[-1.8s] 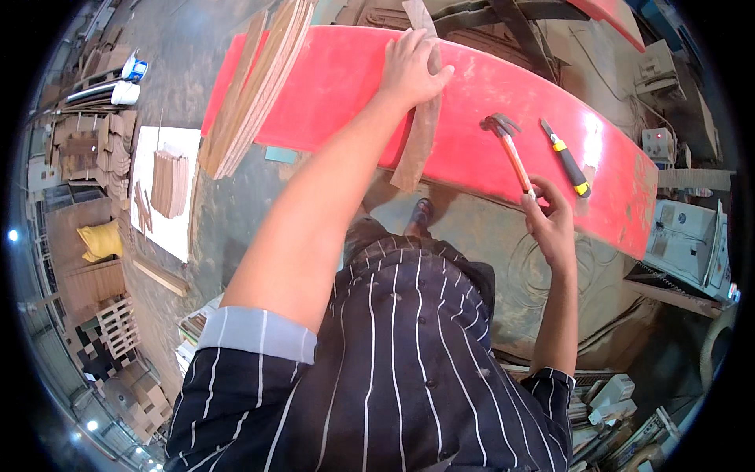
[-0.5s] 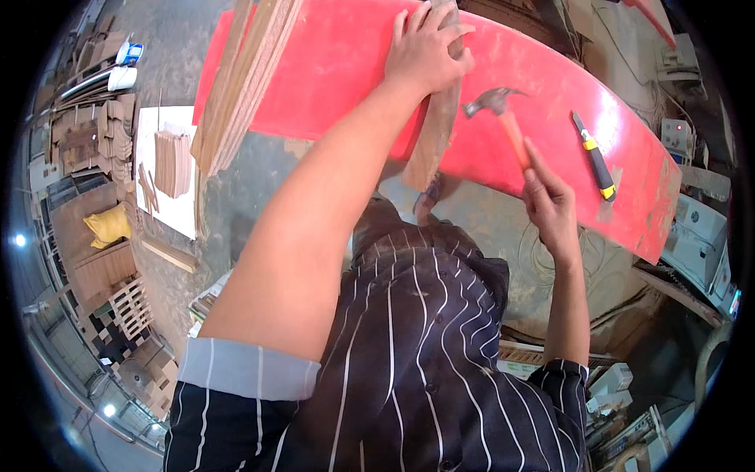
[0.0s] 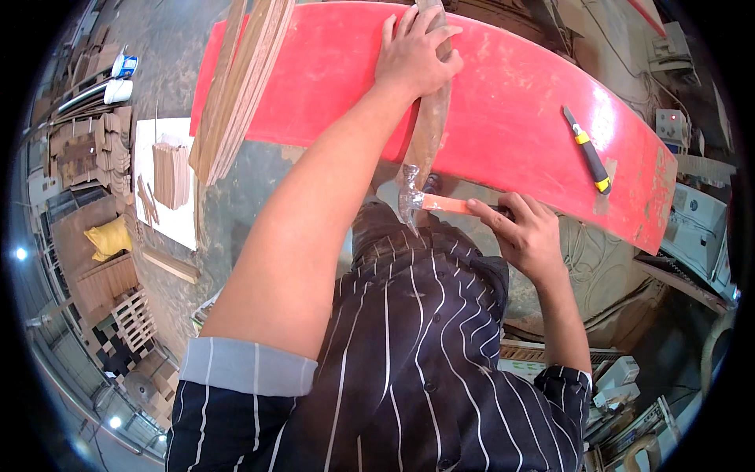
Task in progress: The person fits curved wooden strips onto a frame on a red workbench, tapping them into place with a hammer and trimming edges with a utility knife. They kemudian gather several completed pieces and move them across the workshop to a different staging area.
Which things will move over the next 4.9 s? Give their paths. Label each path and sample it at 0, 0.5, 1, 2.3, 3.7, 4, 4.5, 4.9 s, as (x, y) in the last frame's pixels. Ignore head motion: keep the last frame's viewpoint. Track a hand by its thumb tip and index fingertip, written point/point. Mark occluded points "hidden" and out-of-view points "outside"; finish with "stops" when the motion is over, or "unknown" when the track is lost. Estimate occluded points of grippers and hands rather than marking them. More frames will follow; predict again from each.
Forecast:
claw hammer with orange handle: (446, 205) (460, 189) (518, 134) (445, 218) (491, 137) (500, 127) (520, 114) (500, 126)
right hand: (496, 220)/(475, 200) (514, 207)/(489, 183) (538, 170)/(533, 141) (507, 219)/(471, 206) (527, 178)/(512, 152) (526, 162)/(518, 134) (534, 157)/(526, 131) (518, 170)/(511, 144)

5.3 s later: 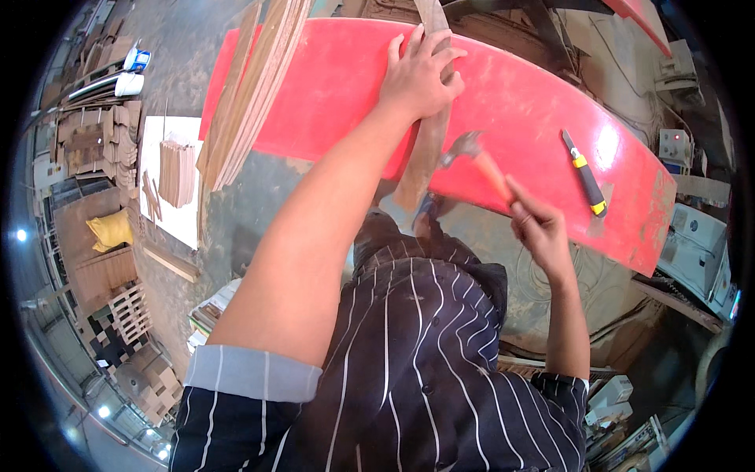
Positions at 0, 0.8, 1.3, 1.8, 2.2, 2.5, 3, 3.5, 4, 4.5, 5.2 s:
claw hammer with orange handle: (491, 172) (444, 230) (443, 220) (460, 202) (518, 159) (484, 175) (501, 141) (510, 132) (486, 158) (458, 203) (471, 170)
right hand: (513, 205)/(507, 179) (492, 242)/(465, 224) (486, 240)/(463, 218) (486, 227)/(478, 204) (529, 198)/(533, 170) (509, 207)/(508, 182) (516, 170)/(511, 146) (526, 170)/(521, 147) (506, 196)/(501, 170) (488, 217)/(482, 193) (497, 191)/(492, 173)

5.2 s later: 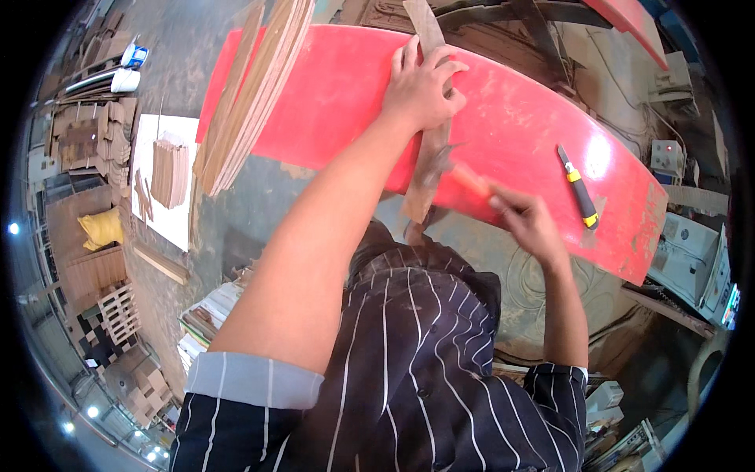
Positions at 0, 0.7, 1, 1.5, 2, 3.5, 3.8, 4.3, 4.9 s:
claw hammer with orange handle: (470, 181) (483, 177) (491, 165) (470, 174) (500, 154) (504, 167) (454, 220) (554, 189) (514, 182)
long curved wooden strip: (438, 124) (439, 123) (438, 124) (441, 125) (441, 124) (439, 124) (441, 122) (436, 100) (413, 87)
left hand: (457, 93)/(463, 67) (457, 93)/(463, 67) (456, 93)/(462, 67) (460, 94)/(465, 67) (459, 95)/(465, 67) (457, 95)/(463, 67) (458, 96)/(463, 67) (448, 71)/(439, 41) (390, 153)/(378, 123)
right hand: (495, 202)/(490, 184) (500, 200)/(495, 179) (506, 191)/(502, 170) (485, 198)/(482, 178) (511, 186)/(508, 166) (519, 212)/(513, 182) (498, 230)/(482, 210) (534, 215)/(541, 195) (503, 212)/(512, 187)

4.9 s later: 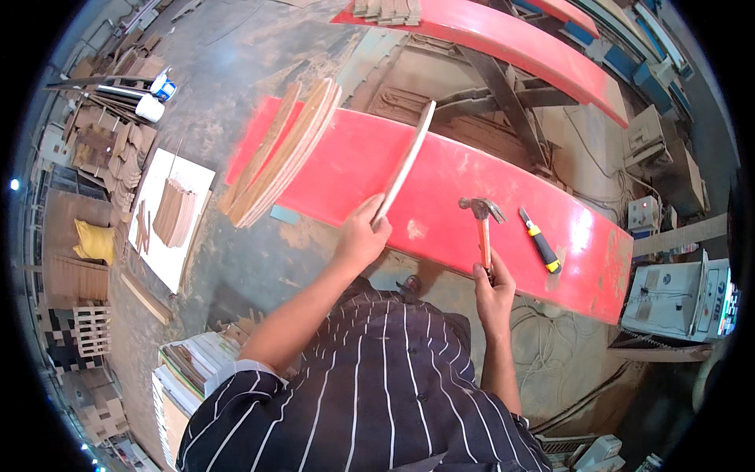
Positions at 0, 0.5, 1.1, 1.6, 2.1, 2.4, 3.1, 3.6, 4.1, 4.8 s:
claw hammer with orange handle: (485, 240) (438, 236) (458, 201) (405, 224) (402, 226) (395, 224) (425, 211) (413, 184) (435, 171) (441, 191)
long curved wooden strip: (406, 165) (383, 168) (394, 169) (392, 177) (393, 178) (392, 176) (356, 202) (354, 200) (354, 202) (359, 194)
left hand: (384, 217)/(377, 193) (360, 234)/(346, 215) (387, 238)/(388, 241) (376, 239)/(386, 246) (377, 239)/(388, 244) (375, 239)/(386, 245) (317, 265)/(323, 270) (315, 264)/(318, 273) (317, 266)/(321, 274) (351, 243)/(327, 211)
right hand: (477, 264)/(484, 245) (434, 262)/(438, 243) (438, 242)/(452, 211) (413, 263)/(415, 232) (405, 263)/(404, 231) (409, 262)/(406, 231) (429, 245)/(436, 215) (424, 217)/(425, 187) (439, 193)/(444, 164) (444, 218)/(451, 202)

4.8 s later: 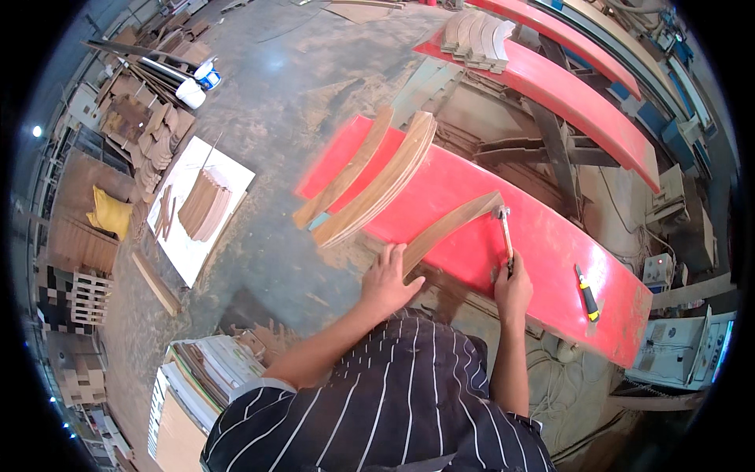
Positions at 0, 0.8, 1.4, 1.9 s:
long curved wooden strip: (436, 231) (418, 223) (384, 150) (392, 180)
left hand: (420, 278)/(401, 243) (429, 228)/(423, 204) (379, 157)/(395, 160) (385, 184)/(399, 190)

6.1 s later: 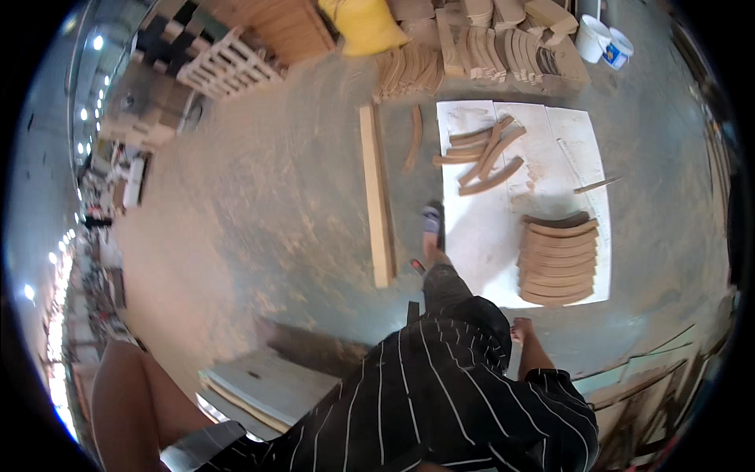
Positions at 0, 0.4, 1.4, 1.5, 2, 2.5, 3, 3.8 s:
bunch of three curved wooden pieces: (467, 147) (467, 147) (477, 155) (481, 154) (477, 153) (468, 127) (527, 174) hidden
pair of curved wooden pieces: (493, 151) (493, 151) (501, 153) (506, 167) (503, 184) (424, 253) (283, 239) (437, 394)
right hand: (511, 320)/(508, 324) (497, 201)/(497, 196) (474, 183)/(489, 183) (475, 193)/(490, 195) (472, 207)/(488, 211) (373, 255)/(390, 266) (279, 192)/(268, 210) (411, 345)/(410, 358)

